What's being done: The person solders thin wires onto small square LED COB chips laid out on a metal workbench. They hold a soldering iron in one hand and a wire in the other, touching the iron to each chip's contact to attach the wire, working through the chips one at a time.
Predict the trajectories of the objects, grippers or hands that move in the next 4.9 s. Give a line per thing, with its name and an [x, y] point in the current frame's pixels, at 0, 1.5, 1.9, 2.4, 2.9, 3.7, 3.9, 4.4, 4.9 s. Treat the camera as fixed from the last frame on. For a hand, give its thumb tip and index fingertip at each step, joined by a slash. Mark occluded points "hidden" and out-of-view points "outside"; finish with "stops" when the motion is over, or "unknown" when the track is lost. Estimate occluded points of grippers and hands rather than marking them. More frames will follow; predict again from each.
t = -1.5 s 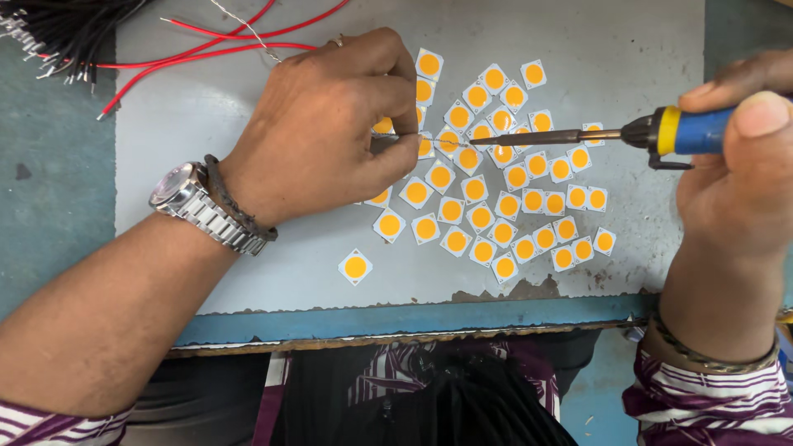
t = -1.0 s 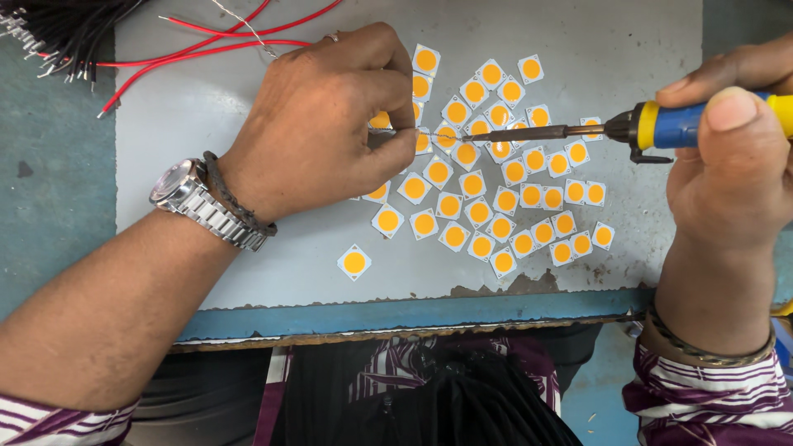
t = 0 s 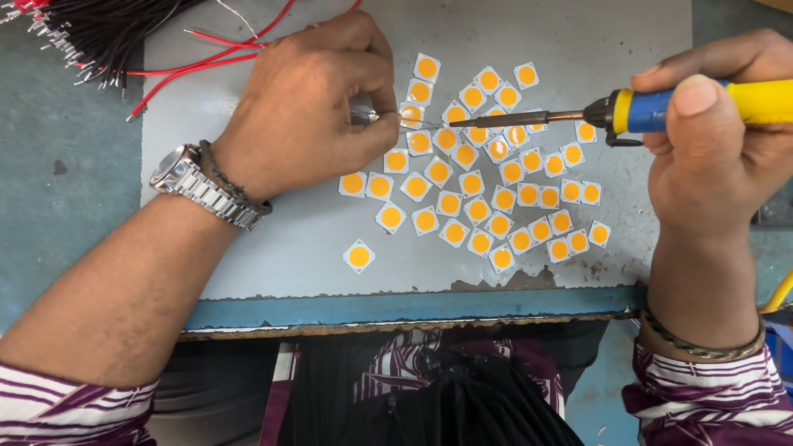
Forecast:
yellow and blue soldering iron: [649, 111] [643, 134] [636, 132] [650, 129] [637, 132] [652, 148] [639, 151] [633, 148] [636, 144]
twisted silver solder wire: [245, 22] [256, 33] [257, 34] [250, 26] [255, 32] [245, 41] [244, 44] [244, 47] [234, 27]
left hand: [382, 116]/[372, 111] [391, 142]/[387, 134] [390, 141]/[385, 133] [393, 128]/[378, 118] [394, 143]/[387, 133] [408, 159]/[401, 150] [408, 164]/[398, 155] [408, 164]/[398, 158] [406, 150]/[395, 142]
right hand: [700, 84]/[674, 102] [694, 108]/[665, 119] [682, 107]/[656, 111] [700, 100]/[671, 113] [684, 107]/[656, 115] [702, 127]/[677, 129] [684, 132]/[649, 131] [676, 129]/[642, 125] [677, 125]/[643, 128]

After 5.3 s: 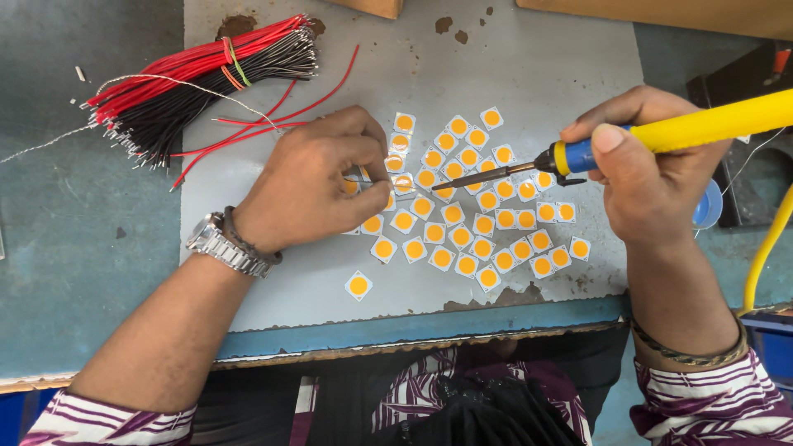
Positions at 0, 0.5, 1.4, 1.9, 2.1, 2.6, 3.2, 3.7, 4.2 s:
yellow and blue soldering iron: [580, 155] [571, 163] [694, 221] [678, 212] [676, 209] [676, 214] [672, 215] [692, 221] [675, 250]
twisted silver solder wire: [238, 102] [237, 101] [277, 128] [291, 127] stops
left hand: [380, 190]/[373, 181] [375, 185]/[362, 176] [422, 205]/[414, 200] [419, 202]/[409, 201] [420, 199]/[411, 197] [418, 199]/[411, 200] [420, 198]/[411, 201] [419, 194]/[408, 194] [417, 212]/[405, 208]
right hand: [607, 130]/[585, 136] [592, 143]/[574, 145] [743, 213]/[712, 218] [719, 198]/[701, 209] [716, 195]/[701, 205] [713, 199]/[696, 213] [706, 201]/[694, 212] [729, 204]/[718, 211] [714, 245]/[719, 248]

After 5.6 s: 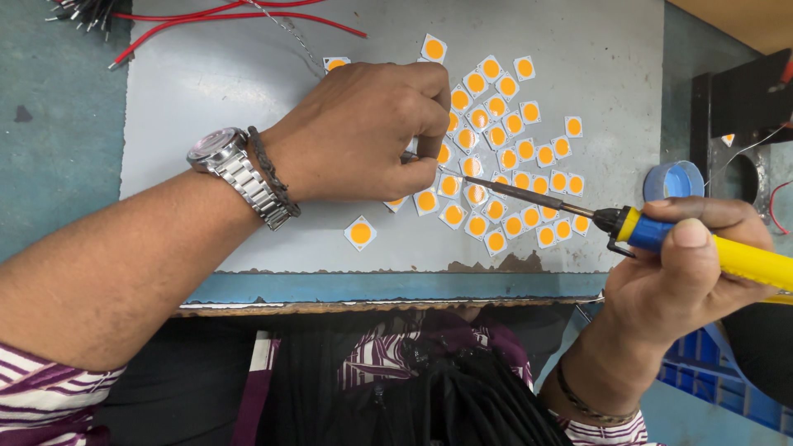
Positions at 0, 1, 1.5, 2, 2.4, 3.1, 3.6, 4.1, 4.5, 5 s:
yellow and blue soldering iron: [650, 233] [649, 238] [642, 235] [663, 241] [632, 246] [620, 245] [650, 252] [643, 273] [629, 270] [630, 270]
twisted silver solder wire: [291, 30] [291, 27] [290, 27] [285, 19] [281, 23] [285, 29] [271, 16] [253, 38] [254, 36] [251, 30]
left hand: [419, 163]/[406, 157] [416, 158]/[407, 151] [417, 157]/[409, 150] [412, 148]/[406, 142] [400, 166]/[396, 153] [401, 170]/[400, 156] [417, 157]/[409, 144] [423, 189]/[410, 182] [422, 192]/[410, 185] [426, 192]/[417, 183]
right hand: [690, 231]/[689, 230] [689, 239]/[680, 236] [682, 231]/[667, 235] [692, 237]/[685, 237] [675, 242]/[670, 240] [660, 240]/[636, 236] [690, 256]/[685, 245] [683, 279]/[661, 271] [671, 272]/[638, 262] [668, 275]/[642, 265]

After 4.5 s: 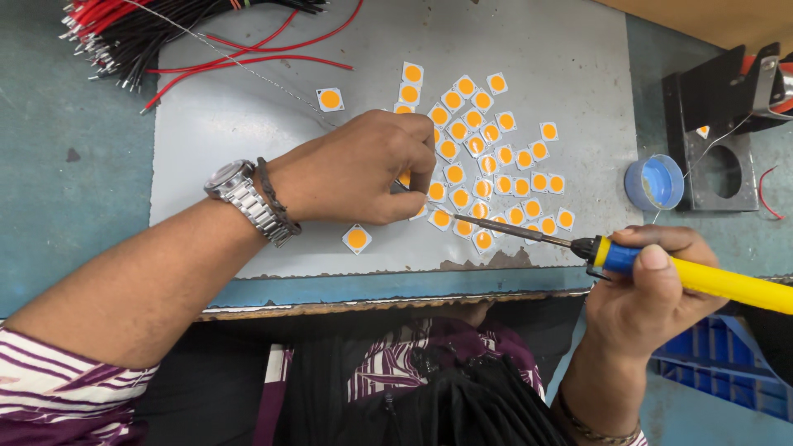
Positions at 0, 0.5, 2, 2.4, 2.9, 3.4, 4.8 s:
yellow and blue soldering iron: [621, 258] [622, 257] [602, 258] [589, 242] [581, 233] [601, 238] [671, 241]
twisted silver solder wire: [258, 73] [255, 68] [264, 60] [265, 58] [263, 54] [260, 50] [241, 177]
left hand: [416, 198]/[404, 193] [419, 197]/[410, 189] [402, 194]/[400, 183] [393, 184]/[386, 176] [389, 180]/[379, 168] [385, 168]/[382, 157] [382, 218]/[369, 222]
right hand: [659, 255]/[630, 250] [657, 257]/[634, 252] [637, 255]/[619, 248] [622, 236]/[601, 234] [614, 228]/[592, 226] [635, 232]/[616, 228] [700, 238]/[673, 239]

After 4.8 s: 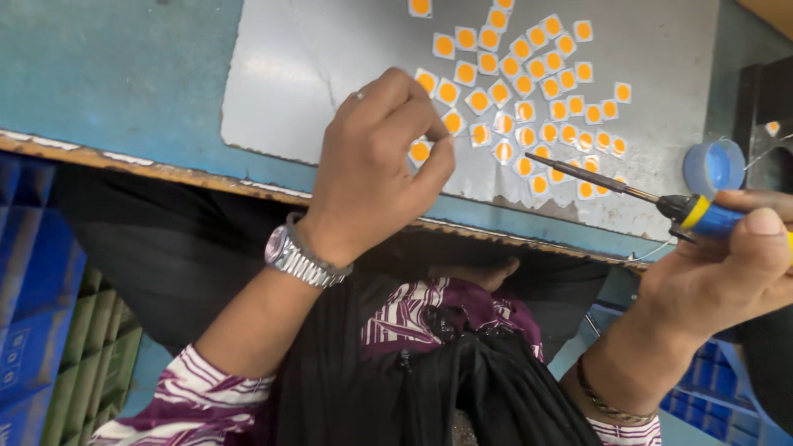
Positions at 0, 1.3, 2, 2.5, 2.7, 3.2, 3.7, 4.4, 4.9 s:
yellow and blue soldering iron: [719, 223] [668, 215] [665, 207] [656, 204] [654, 201] [656, 200] [655, 198] [607, 169] [644, 179]
twisted silver solder wire: [316, 62] [309, 51] [315, 55] [316, 59] [316, 60] [313, 58] [273, 34] [268, 44] [270, 41]
left hand: [442, 138]/[430, 138] [441, 153]/[426, 153] [450, 160]/[437, 157] [448, 154]/[435, 154] [448, 154]/[435, 153] [451, 148]/[439, 145] [380, 155]/[373, 148] [385, 166]/[379, 164] [391, 168]/[382, 166]
right hand: [752, 220]/[720, 223] [705, 214]/[696, 216] [706, 202]/[690, 208] [697, 199]/[683, 205] [693, 196]/[683, 202] [700, 197]/[688, 203] [701, 191]/[679, 193] [647, 152]/[621, 163] [673, 161]/[667, 165]

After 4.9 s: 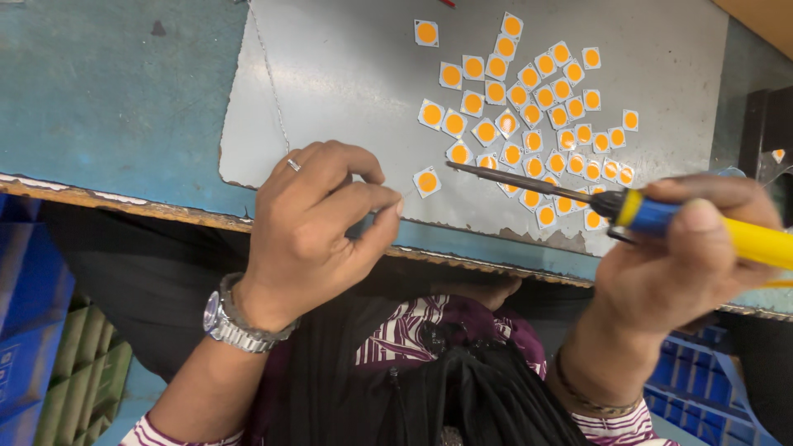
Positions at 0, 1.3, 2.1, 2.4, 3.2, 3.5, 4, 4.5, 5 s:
yellow and blue soldering iron: [653, 217] [640, 238] [604, 253] [659, 238] [640, 138] [627, 131] [613, 128] [652, 139] [631, 149]
twisted silver solder wire: [270, 77] [277, 85] [278, 85] [262, 32] outside outside outside outside outside
left hand: [395, 204]/[385, 203] [388, 224]/[378, 227] [384, 229]/[371, 233] [355, 163]/[355, 152] [362, 106]/[356, 99] [367, 112]/[363, 113] [374, 109]/[370, 110] [386, 116]/[383, 110] [408, 126]/[405, 116]
right hand: [684, 203]/[676, 202] [673, 238]/[663, 227] [640, 256]/[631, 238] [704, 244]/[684, 231] [685, 130]/[662, 145] [673, 110]/[646, 127] [654, 110]/[629, 126] [694, 123]/[680, 136] [675, 135]/[649, 152]

